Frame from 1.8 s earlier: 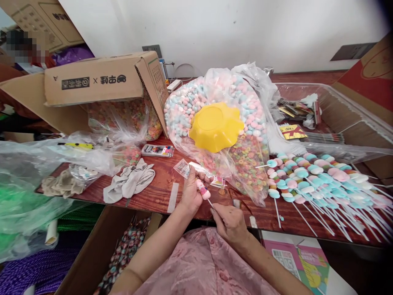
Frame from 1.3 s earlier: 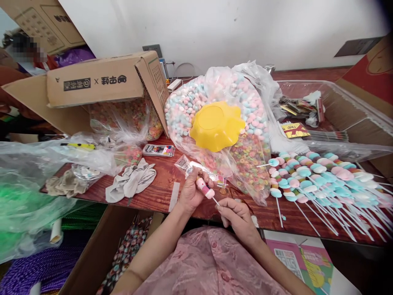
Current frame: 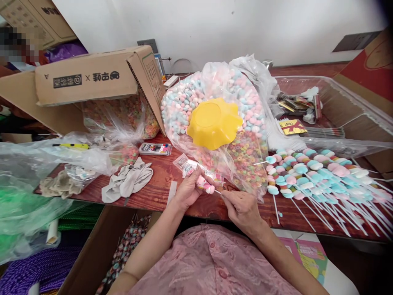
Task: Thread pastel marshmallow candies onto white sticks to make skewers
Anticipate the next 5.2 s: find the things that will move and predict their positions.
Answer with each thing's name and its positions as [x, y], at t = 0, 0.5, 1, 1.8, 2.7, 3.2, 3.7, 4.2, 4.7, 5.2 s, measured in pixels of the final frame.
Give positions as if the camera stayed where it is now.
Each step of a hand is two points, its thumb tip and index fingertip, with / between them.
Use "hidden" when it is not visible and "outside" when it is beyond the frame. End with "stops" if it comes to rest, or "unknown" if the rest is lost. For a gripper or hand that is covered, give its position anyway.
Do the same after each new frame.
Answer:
pink-ended marshmallow skewer in printed wrapper: [206, 186] [207, 185] [203, 189] [221, 188] [213, 193] [217, 208] [198, 215] [214, 183] [221, 193] [198, 194]
left hand: [201, 166]/[206, 176] [204, 169]/[209, 177] [198, 168]/[207, 179] [222, 199]/[226, 189] [212, 181]/[218, 187] [217, 189]/[220, 198] [217, 202]/[214, 207] [219, 190]/[216, 197] [223, 197]/[225, 202] [205, 181]/[205, 186]
right hand: [225, 197]/[218, 197] [225, 199]/[220, 201] [216, 208]/[211, 211] [236, 190]/[230, 190] [218, 185]/[216, 186] [217, 183]/[212, 182] [225, 196]/[211, 195] [227, 183]/[221, 184] [233, 189]/[231, 195] [229, 188]/[228, 193]

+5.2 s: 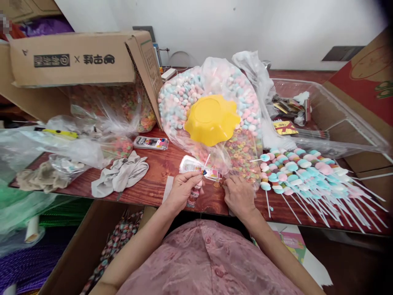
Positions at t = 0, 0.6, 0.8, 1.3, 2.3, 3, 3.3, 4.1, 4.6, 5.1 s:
pink-ended marshmallow skewer in printed wrapper: [196, 188] [194, 192] [190, 193] [197, 194] [189, 197] [207, 200] [204, 197] [217, 185] [192, 217] [200, 221]
gold twist tie: hidden hidden hidden hidden hidden [212, 180] [204, 183] [215, 180] [211, 209] hidden
left hand: [204, 176]/[203, 181] [201, 178]/[200, 183] [196, 179]/[195, 183] [204, 179]/[203, 184] [195, 182]/[195, 185] [215, 190]/[216, 194] [209, 191]/[210, 196] [221, 185]/[221, 196] [214, 225]/[210, 222] [203, 234]/[208, 225]
right hand: [225, 183]/[223, 188] [225, 186]/[223, 189] [227, 186]/[226, 190] [234, 183]/[233, 181] [224, 202]/[220, 205] [219, 186]/[212, 183] [216, 192]/[204, 185] [220, 186]/[220, 192] [224, 225]/[215, 228] [212, 223]/[211, 224]

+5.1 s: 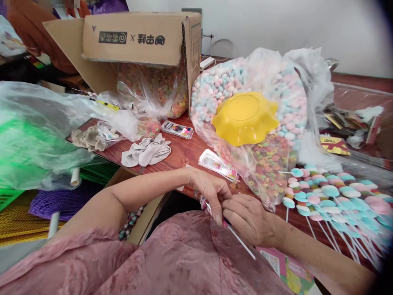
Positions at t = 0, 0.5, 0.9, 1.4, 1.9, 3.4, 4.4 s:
pink-ended marshmallow skewer in printed wrapper: [215, 213] [235, 177] [225, 201] [207, 182] hidden hidden hidden
blue-ended marshmallow skewer: hidden hidden hidden hidden hidden [253, 195] [242, 199]
left hand: [218, 225]/[222, 219] [243, 208]/[236, 202] [235, 178]/[235, 161] [201, 183]/[212, 179] [166, 185]/[169, 181] [222, 173]/[219, 173] [221, 169]/[219, 172]
right hand: [228, 219]/[224, 219] [243, 173]/[244, 182] [234, 179]/[229, 183] [206, 185]/[209, 188] [222, 194]/[219, 198] [280, 202]/[275, 201] [256, 203]/[248, 204]

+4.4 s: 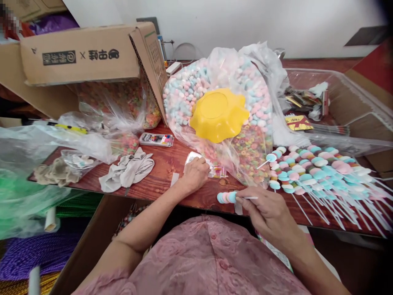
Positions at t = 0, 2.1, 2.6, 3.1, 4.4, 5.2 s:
blue-ended marshmallow skewer: [230, 197] hidden [250, 197] [248, 191] [246, 190] [242, 193]
clear printed candy wrapper: [210, 170] [209, 175] [211, 179] [213, 180] [216, 184] [223, 193]
left hand: [208, 170]/[207, 173] [212, 180]/[213, 179] [212, 182]/[216, 184] [210, 182]/[216, 184] [212, 183]/[216, 186] [219, 189]/[220, 190]

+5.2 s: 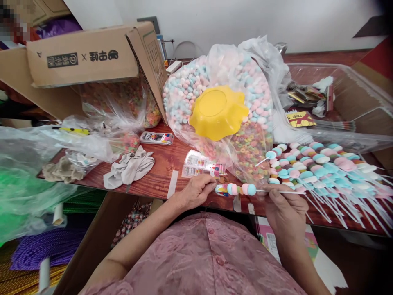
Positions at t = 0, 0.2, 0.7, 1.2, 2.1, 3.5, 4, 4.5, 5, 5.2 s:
blue-ended marshmallow skewer: [238, 189] [239, 187] [228, 184] [224, 183] [218, 183] [215, 193] [218, 184] [222, 191] [203, 200] [205, 205]
clear printed candy wrapper: [220, 189] [219, 188] [214, 185] [217, 185] [216, 184] [214, 196] [217, 188] [222, 194] [200, 203] [201, 208]
left hand: [216, 186]/[218, 187] [226, 209]/[227, 186] [229, 196]/[226, 190] [233, 195]/[227, 186] [234, 198]/[228, 189] [218, 170]/[216, 178] [216, 171]/[220, 172] [222, 178]/[225, 183] [221, 182]/[215, 190] [224, 193]/[217, 201]
right hand: [271, 192]/[267, 188] [272, 189]/[269, 185] [254, 179]/[251, 180] [241, 174]/[239, 179] [224, 167]/[231, 179] [221, 161]/[223, 169] [221, 172]/[220, 178] [224, 176]/[221, 177] [229, 180]/[213, 178] [227, 187]/[215, 188]

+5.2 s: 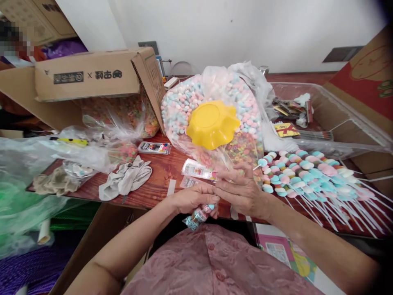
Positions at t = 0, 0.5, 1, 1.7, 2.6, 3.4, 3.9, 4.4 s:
blue-ended marshmallow skewer: [203, 213] [206, 189] [206, 197] [202, 189] [208, 211] [212, 192] [204, 218] [195, 234]
clear printed candy wrapper: [199, 216] [205, 190] [203, 200] [201, 194] [207, 215] [211, 195] [200, 221] [190, 233]
gold twist tie: hidden hidden hidden hidden [217, 192] [213, 182] [216, 198] hidden
left hand: [221, 200]/[214, 208] [211, 189]/[210, 197] [223, 191]/[219, 201] [212, 176]/[209, 182] [220, 197]/[220, 205] [218, 189]/[213, 202] [222, 209]/[219, 216] [218, 249]/[212, 246]
right hand: [223, 194]/[212, 195] [221, 183]/[209, 182] [226, 185]/[224, 192] [234, 200]/[233, 203] [223, 196]/[213, 193] [221, 193]/[219, 197] [222, 210]/[223, 216] [223, 241]/[216, 240]

